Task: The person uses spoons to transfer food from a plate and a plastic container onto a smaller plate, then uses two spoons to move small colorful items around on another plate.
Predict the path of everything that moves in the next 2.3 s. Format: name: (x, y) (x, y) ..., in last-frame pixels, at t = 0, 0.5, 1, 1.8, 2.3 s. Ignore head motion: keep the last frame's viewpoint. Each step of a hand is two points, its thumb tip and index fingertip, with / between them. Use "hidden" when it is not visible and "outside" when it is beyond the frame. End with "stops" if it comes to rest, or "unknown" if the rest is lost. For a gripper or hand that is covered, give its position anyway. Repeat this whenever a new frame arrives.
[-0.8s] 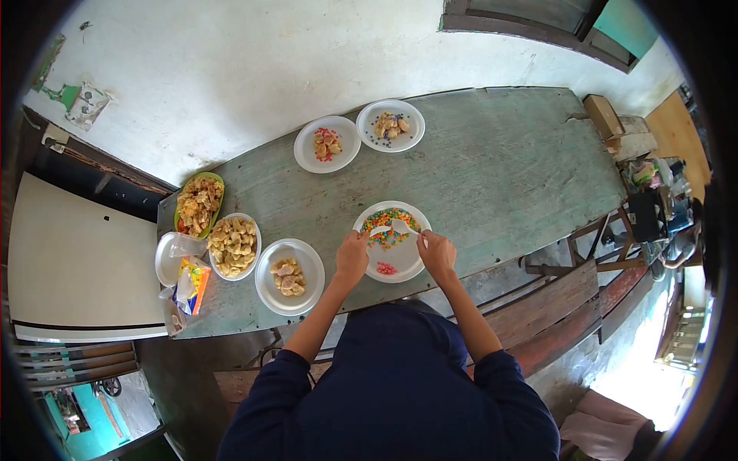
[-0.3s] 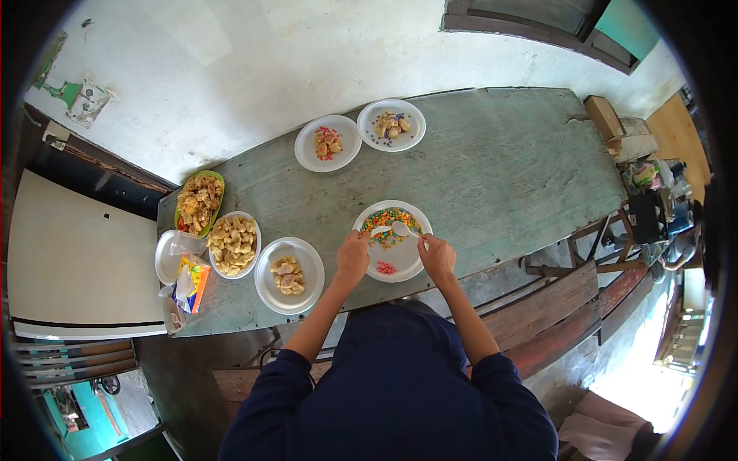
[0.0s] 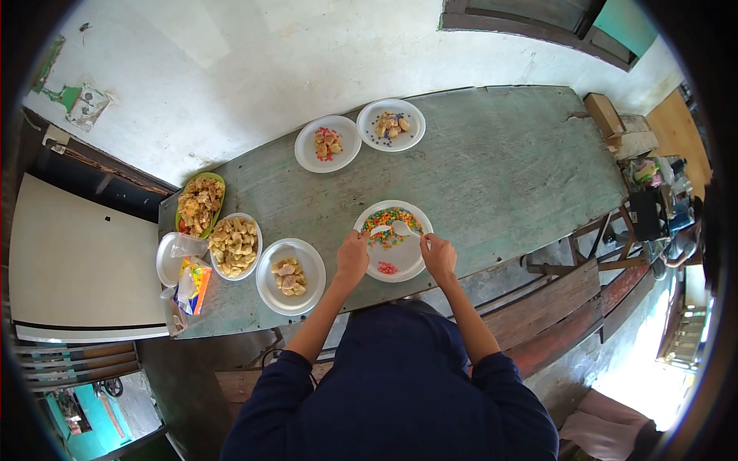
white plastic spoon: (378, 229) (375, 229) (385, 232) (390, 220) (386, 226)
white plastic spoon: (406, 229) (402, 238) (425, 226) (417, 223) (413, 231)
left hand: (361, 250)/(367, 235) (357, 250)/(363, 234) (366, 252)/(374, 236) (371, 237)/(379, 223) (367, 242)/(375, 229)
right hand: (422, 238)/(425, 238) (426, 245)/(429, 246) (441, 237)/(444, 239) (433, 235)/(436, 235) (432, 240)/(435, 241)

